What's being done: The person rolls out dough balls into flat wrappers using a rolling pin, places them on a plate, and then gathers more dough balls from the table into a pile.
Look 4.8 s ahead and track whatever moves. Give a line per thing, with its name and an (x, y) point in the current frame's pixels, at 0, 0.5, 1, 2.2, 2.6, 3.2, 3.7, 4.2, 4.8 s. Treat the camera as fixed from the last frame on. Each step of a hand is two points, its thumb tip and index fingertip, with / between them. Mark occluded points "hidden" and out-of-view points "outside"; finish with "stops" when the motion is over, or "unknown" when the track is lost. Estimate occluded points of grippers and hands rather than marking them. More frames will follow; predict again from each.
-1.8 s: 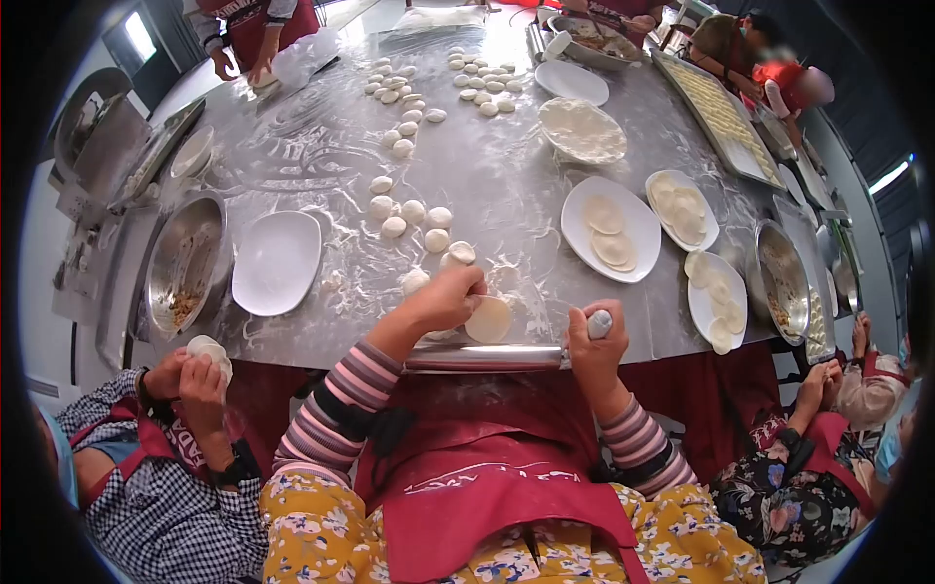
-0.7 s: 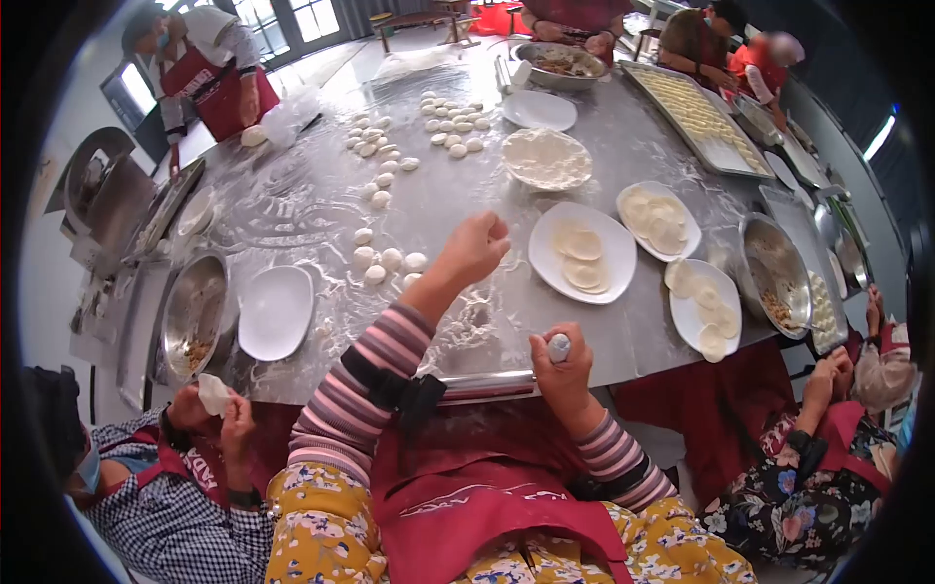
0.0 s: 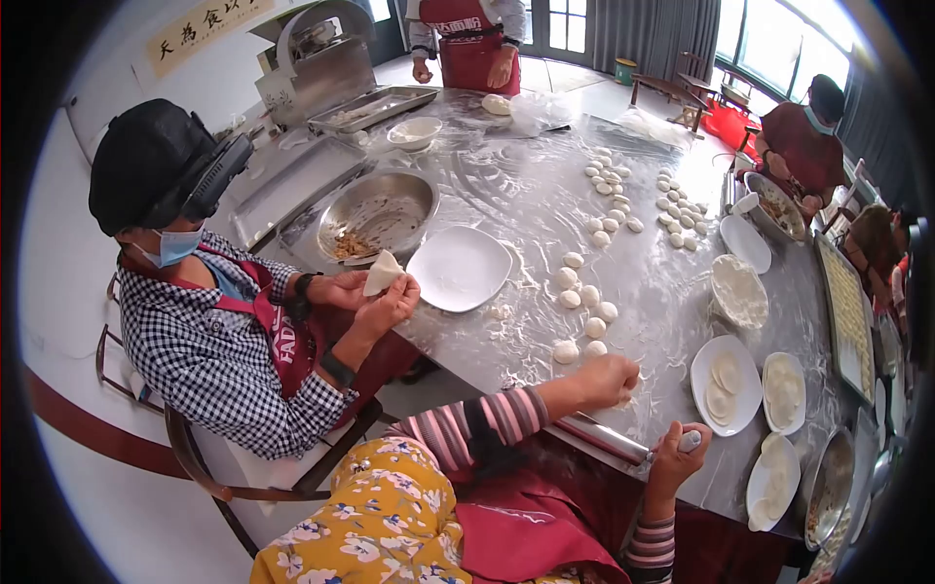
steel rolling pin with handle: (606, 438) (615, 420) (607, 418) (613, 412) (608, 416) (612, 404) (617, 413) (613, 424) (619, 409)
white dough piece: (628, 391) hidden hidden hidden (626, 390) (621, 393) (629, 401) (626, 411) (633, 400)
left hand: (626, 397)/(626, 386) (609, 400)/(611, 396) (603, 399)/(601, 398) (616, 399)/(616, 397) (610, 398)/(610, 396) (621, 390)/(619, 387) (624, 400)/(623, 396) (620, 401)/(621, 397) (627, 398)/(629, 393)
right hand: (675, 423)/(681, 432) (682, 391)/(688, 397) (682, 389)/(686, 399) (684, 379)/(689, 387) (683, 388)/(690, 392) (682, 365)/(694, 371) (684, 379)/(697, 386) (682, 398)/(695, 405) (683, 375)/(694, 383)

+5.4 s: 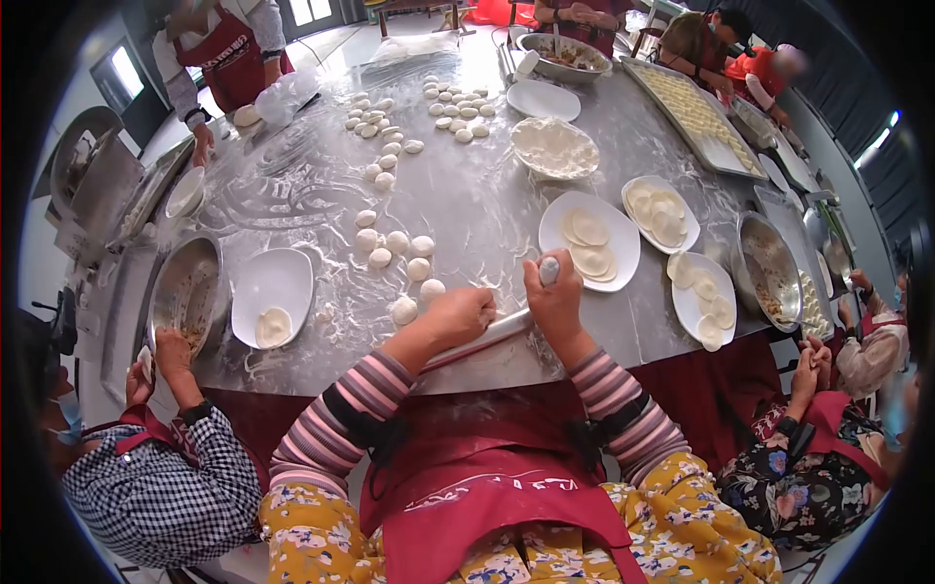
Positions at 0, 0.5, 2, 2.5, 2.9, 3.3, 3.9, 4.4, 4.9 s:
steel rolling pin with handle: (479, 337) (474, 335) (473, 375) (472, 341) (468, 336) (470, 346) (469, 334) (472, 337) (473, 344)
white dough piece: (495, 315) (479, 315) (619, 247) stops
white dough piece: (419, 269) (419, 269) (441, 307) (475, 322) (474, 314) (467, 330) (465, 319) (467, 322) (468, 329)
left hand: (490, 316)/(486, 314) (472, 314)/(471, 312) (441, 305)/(431, 295) (469, 318)/(466, 314) (466, 318)/(462, 311) (456, 327)/(452, 323) (461, 320)/(457, 317) (461, 323)/(457, 321) (462, 328)/(461, 326)
right hand: (527, 263)/(544, 263) (525, 264)/(541, 265) (548, 327)/(564, 327) (527, 270)/(545, 269) (523, 261)/(539, 260) (533, 270)/(546, 271) (517, 253)/(532, 250) (522, 260)/(539, 257) (532, 272)/(548, 273)

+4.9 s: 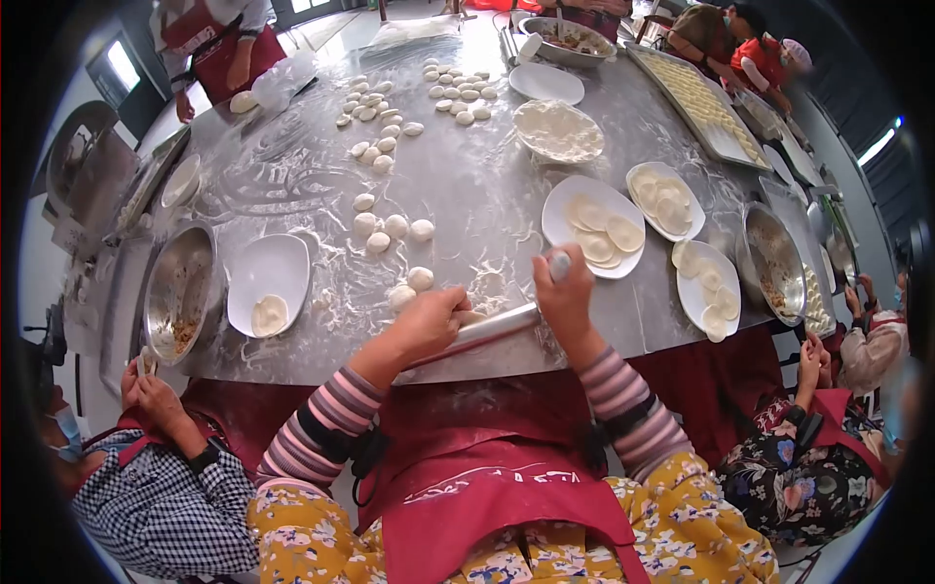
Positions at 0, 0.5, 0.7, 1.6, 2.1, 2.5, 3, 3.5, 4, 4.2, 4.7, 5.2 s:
steel rolling pin with handle: (476, 331) (474, 338) (476, 327) (496, 361) (493, 361) (490, 364) (484, 365) (487, 340) (477, 338) (488, 365) (495, 363) (498, 365)
white dough piece: (470, 315) (472, 320) (476, 309) (465, 334) (467, 334) (576, 236) stops
white dough piece: (421, 279) (421, 279) (421, 279) (421, 279) (421, 279) (425, 284) (430, 291) (438, 309) (446, 327) (449, 334) stops
left hand: (464, 315)/(463, 312) (458, 316)/(459, 312) (470, 307)/(466, 303) (482, 315)/(483, 307) (470, 316)/(470, 306) (522, 210)/(517, 204) (427, 294)/(432, 274) (470, 322)/(462, 317) (465, 315)/(462, 312) (451, 324)/(447, 319) stops
right hand: (537, 257)/(554, 259) (541, 269)/(558, 269) (531, 251)/(549, 251) (555, 311)/(575, 307) (552, 309)/(572, 305) (554, 311)/(573, 309) (555, 311)/(574, 310) (537, 269)/(553, 266) (526, 259)/(546, 245) (544, 295)/(567, 278) (542, 296)/(563, 285) (547, 309)/(569, 297)

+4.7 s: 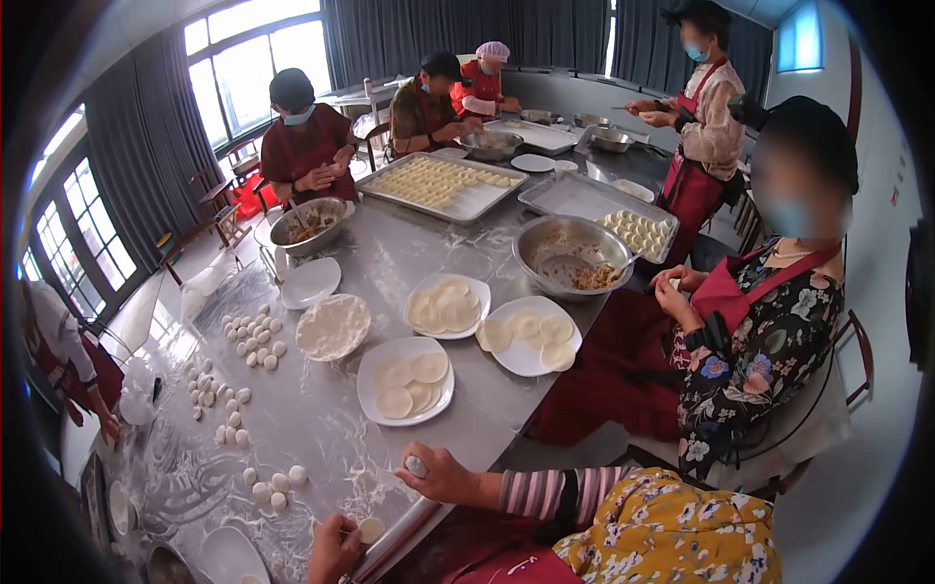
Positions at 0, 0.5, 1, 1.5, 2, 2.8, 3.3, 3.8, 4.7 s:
steel rolling pin with handle: (400, 536) (400, 537) (396, 545) (394, 541) (388, 536) (374, 526) (376, 528) (383, 535) (387, 533)
white dough piece: (370, 530) (371, 529) (371, 530) (374, 521) (379, 517) (375, 506) (377, 508) (375, 517) (379, 519)
left hand: (358, 532)/(356, 530) (361, 531)/(357, 528) (362, 530)/(359, 529) (357, 521)/(357, 520) (357, 516)/(357, 513) (362, 510)/(362, 508) (362, 513)/(362, 511) (355, 520)/(354, 517) (367, 510)/(364, 511)
right hand: (393, 470)/(399, 453) (400, 478)/(408, 460) (403, 480)/(408, 462) (404, 470)/(413, 463) (398, 458)/(406, 456) (363, 449)/(372, 441) (371, 451)/(380, 444) (387, 461)/(398, 454) (394, 470)/(405, 461)

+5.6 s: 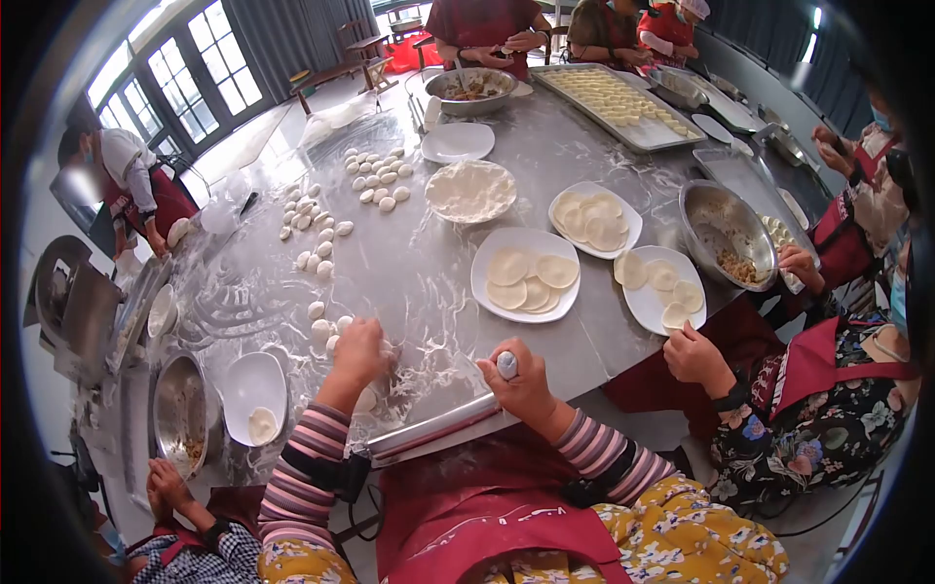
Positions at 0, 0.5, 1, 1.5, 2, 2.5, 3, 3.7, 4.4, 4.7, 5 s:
steel rolling pin with handle: (438, 429) (426, 418) (434, 416) (431, 423) (431, 426) (433, 429) (434, 430) (429, 407) (422, 409) (440, 434) (443, 432)
white dough piece: (384, 347) (419, 399) (431, 400) (435, 400) (434, 396) (434, 395) (435, 394) (436, 384) (427, 384) (457, 369) (528, 281)
left hand: (381, 351)/(375, 337) (417, 396)/(412, 392) (413, 398)/(411, 395) (414, 400)/(413, 398) (416, 394)/(415, 392) (416, 394)/(416, 393) (418, 393)/(417, 385) (421, 387)/(423, 382) (420, 386)/(414, 388) (454, 352)/(450, 347) (391, 307)/(376, 283)
right hand: (480, 363)/(495, 358) (466, 342)/(482, 335) (475, 341)/(489, 336) (482, 350)/(497, 347) (483, 354)/(497, 351) (488, 361)/(502, 361) (484, 360)/(499, 357) (460, 324)/(473, 323) (455, 321)/(470, 316) (488, 378)/(505, 370) (486, 372)/(501, 366)

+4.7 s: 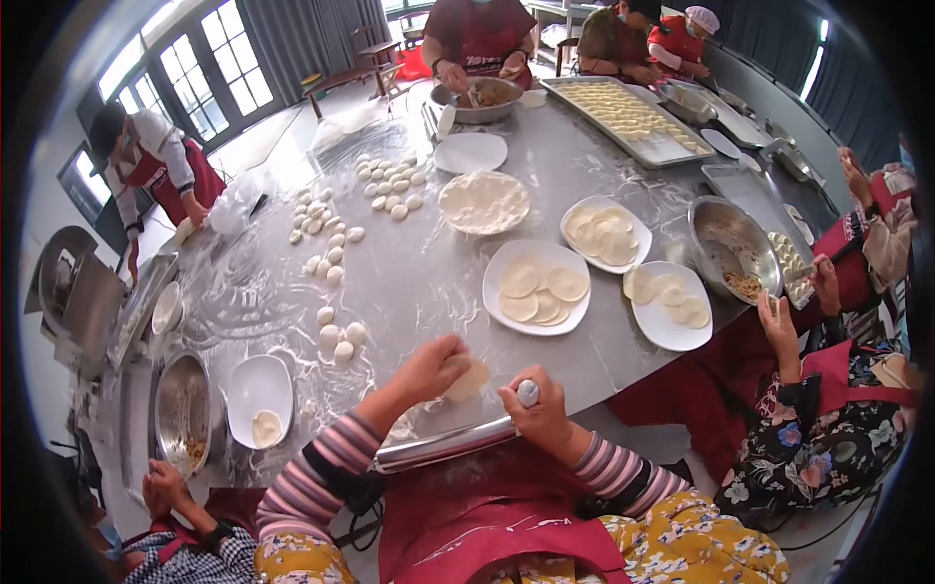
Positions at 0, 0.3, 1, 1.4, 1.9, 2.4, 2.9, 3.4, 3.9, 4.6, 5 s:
steel rolling pin with handle: (450, 444) (453, 443) (436, 448) (444, 439) (441, 433) (443, 435) (438, 433) (438, 429) (436, 418) (442, 442) (440, 427)
white dough piece: (466, 380) (540, 293) stops
white dough piece: (343, 352) (343, 352) (396, 373) (429, 403) (430, 405) (437, 410) (433, 412) (442, 404) (442, 393) (438, 407) (447, 401)
white dough ball: (355, 333) (370, 336) (403, 343) stops
left hand: (465, 362)/(461, 358) (402, 316)/(387, 291) (396, 373)/(390, 357) (425, 395)/(422, 391) (423, 396)/(421, 394) (428, 401)/(424, 397) (425, 401)/(422, 399) (438, 401)/(434, 396) (434, 394)/(432, 392) (425, 400)/(423, 398) (436, 394)/(433, 390)
right hand: (500, 390)/(517, 382) (498, 383)/(513, 378) (494, 380)/(511, 375) (494, 375)/(508, 372) (491, 361)/(506, 358) (495, 365)/(509, 362) (490, 361)/(504, 358) (486, 355)/(500, 353) (471, 338)/(486, 333) (496, 373)/(512, 368) (482, 352)/(498, 349)

